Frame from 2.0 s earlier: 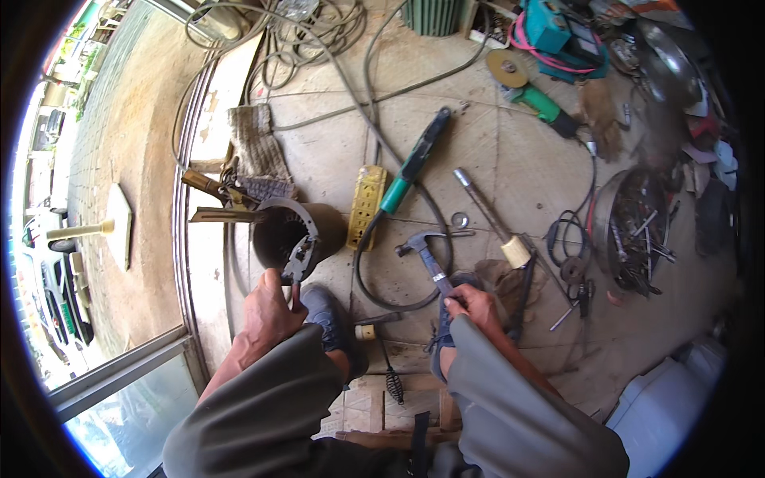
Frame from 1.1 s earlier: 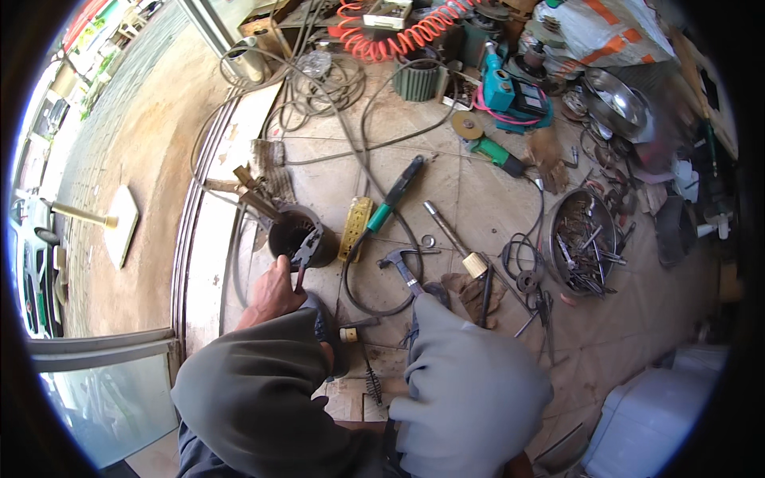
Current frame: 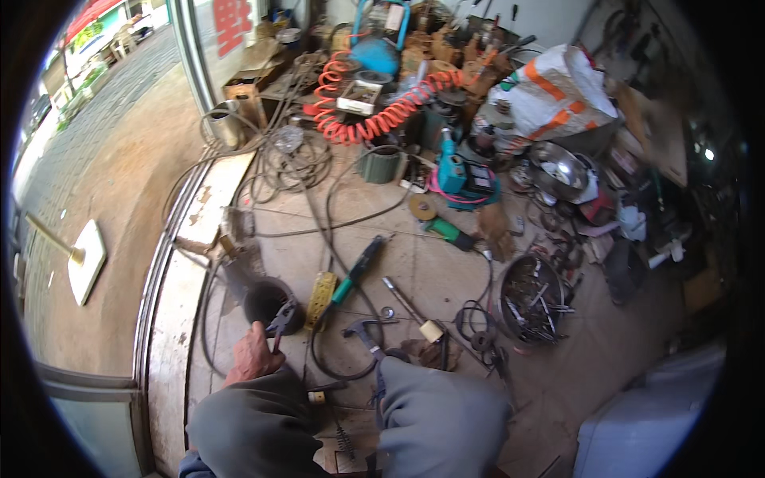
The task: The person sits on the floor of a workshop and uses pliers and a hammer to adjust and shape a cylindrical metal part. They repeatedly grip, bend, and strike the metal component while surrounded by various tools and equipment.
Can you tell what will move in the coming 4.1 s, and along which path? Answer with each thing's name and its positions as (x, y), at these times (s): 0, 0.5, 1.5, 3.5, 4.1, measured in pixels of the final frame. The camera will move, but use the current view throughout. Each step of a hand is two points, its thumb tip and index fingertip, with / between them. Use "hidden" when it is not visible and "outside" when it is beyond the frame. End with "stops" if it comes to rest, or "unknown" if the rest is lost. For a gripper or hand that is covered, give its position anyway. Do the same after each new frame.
small dark metal cylinder: hidden hidden (371, 368) (311, 344) (309, 320)
right hand: (416, 397)/(411, 399) (398, 404)/(396, 405) (358, 366)/(359, 361) (314, 337)/(310, 332) (305, 322)/(302, 311)

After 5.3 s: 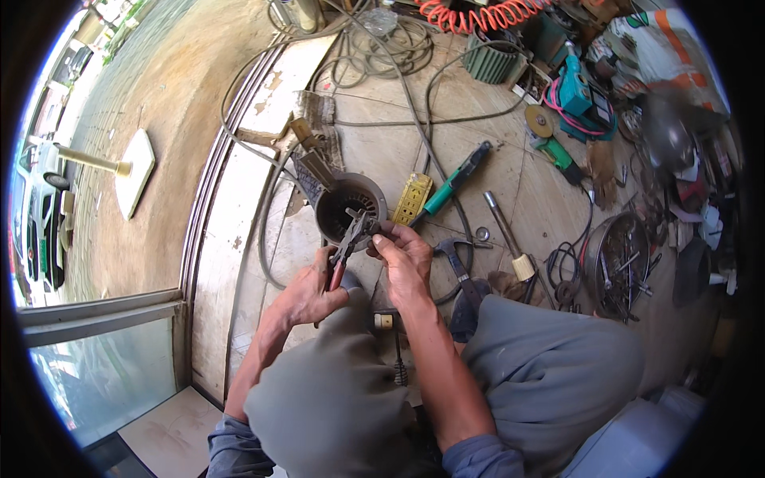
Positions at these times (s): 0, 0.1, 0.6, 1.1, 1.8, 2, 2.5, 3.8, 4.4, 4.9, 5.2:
red-handled pliers: (342, 256) (341, 255) (355, 261) (361, 264) (421, 398) (447, 403) (495, 384) (505, 376) (516, 366) stops
steel bolt with hex nut: (365, 222) (362, 221) (371, 222) (381, 225) (641, 240) (509, 320) (521, 306) (526, 292) (532, 287) stops
small dark metal cylinder: (384, 232) (381, 229) (393, 230) (401, 233) (691, 299) (574, 362) (568, 314) (569, 306) (574, 311) (578, 306) (584, 310)
left hand: (340, 292)/(334, 260) (336, 299)/(338, 270) (348, 312)/(363, 277) (352, 316)/(370, 282) outside/(439, 385) outside/(472, 410) (499, 458)/(532, 393) (506, 455)/(531, 390) (517, 443)/(522, 391) (512, 444)/(525, 388) (512, 450)/(521, 388)
right hand: (375, 236)/(377, 224) (373, 236)/(377, 222) (379, 241)/(389, 215) (386, 245)/(396, 220) (643, 330)/(694, 224) (539, 383)/(576, 330) (536, 335)/(559, 288) (542, 327)/(567, 279) (538, 327)/(563, 281) (542, 327)/(564, 277) (541, 329)/(562, 284)

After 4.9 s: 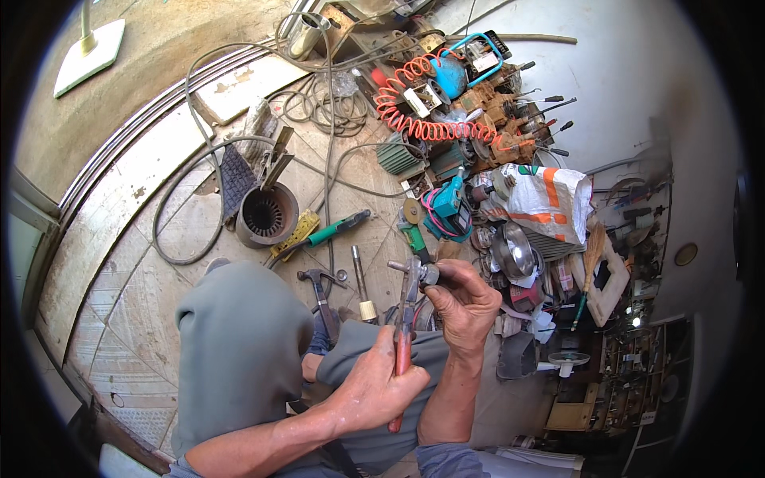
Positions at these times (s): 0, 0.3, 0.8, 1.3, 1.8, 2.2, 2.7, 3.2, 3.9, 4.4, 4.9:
red-handled pliers: (405, 320) (406, 320) (404, 317) (392, 315) (382, 320) (383, 319) (392, 316) (398, 328) (380, 311) (286, 293) (232, 286)
steel bolt with hex nut: (420, 271) (422, 271) (421, 271) (416, 283) (401, 297) (402, 296) (409, 290) (408, 281) (389, 258) (283, 256) (227, 261)
small dark metal cylinder: (445, 280) (448, 281) (446, 279) (446, 291) (445, 310) (445, 308) (446, 303) (440, 286) (427, 281) (408, 297) (390, 306)
left hand: (412, 373)/(406, 346) (415, 374)/(404, 343) (414, 370)/(396, 347) (393, 368)/(397, 331) (391, 359)/(397, 326) (386, 359)/(397, 326) (400, 370)/(411, 334) (410, 386)/(430, 360) (387, 364)/(427, 337) (303, 314)/(312, 295) (242, 294)/(242, 292)
right hand: (424, 291)/(438, 265) (424, 291)/(437, 267) (422, 289)/(438, 265) (421, 303)/(442, 276) (419, 320)/(442, 289) (421, 318)/(443, 289) (421, 317)/(444, 284) (431, 295)/(441, 268) (436, 272)/(425, 268) (407, 284)/(405, 285) (407, 288)/(409, 284)

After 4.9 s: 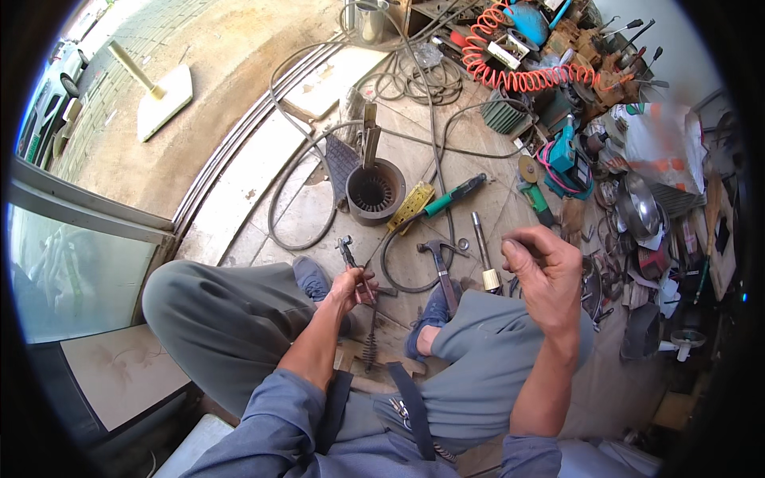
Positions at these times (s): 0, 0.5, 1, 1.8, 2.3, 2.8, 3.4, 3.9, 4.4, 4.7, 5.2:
red-handled pliers: (353, 265) (344, 262) (371, 258) (371, 258) hidden hidden hidden hidden hidden hidden hidden
steel bolt with hex nut: (344, 241) (346, 241) (417, 198) hidden hidden hidden hidden hidden hidden hidden hidden
small dark metal cylinder: (490, 268) (473, 278) (458, 287) (578, 406) (633, 462) hidden hidden hidden hidden hidden (702, 359)
left hand: (362, 272)/(363, 270) (352, 266)/(342, 277) (365, 344)/(371, 320) (232, 370)/(258, 301) (631, 428)/(635, 390) (611, 272)/(610, 276) (684, 330)/(679, 328) (683, 356)/(681, 358) (686, 370)/(683, 371) (704, 358)/(700, 359) (698, 361)/(696, 360)
right hand: (505, 247)/(508, 243) (575, 233)/(575, 229) (462, 319)/(454, 282) (560, 415)/(575, 403) (634, 464)/(636, 454) unknown

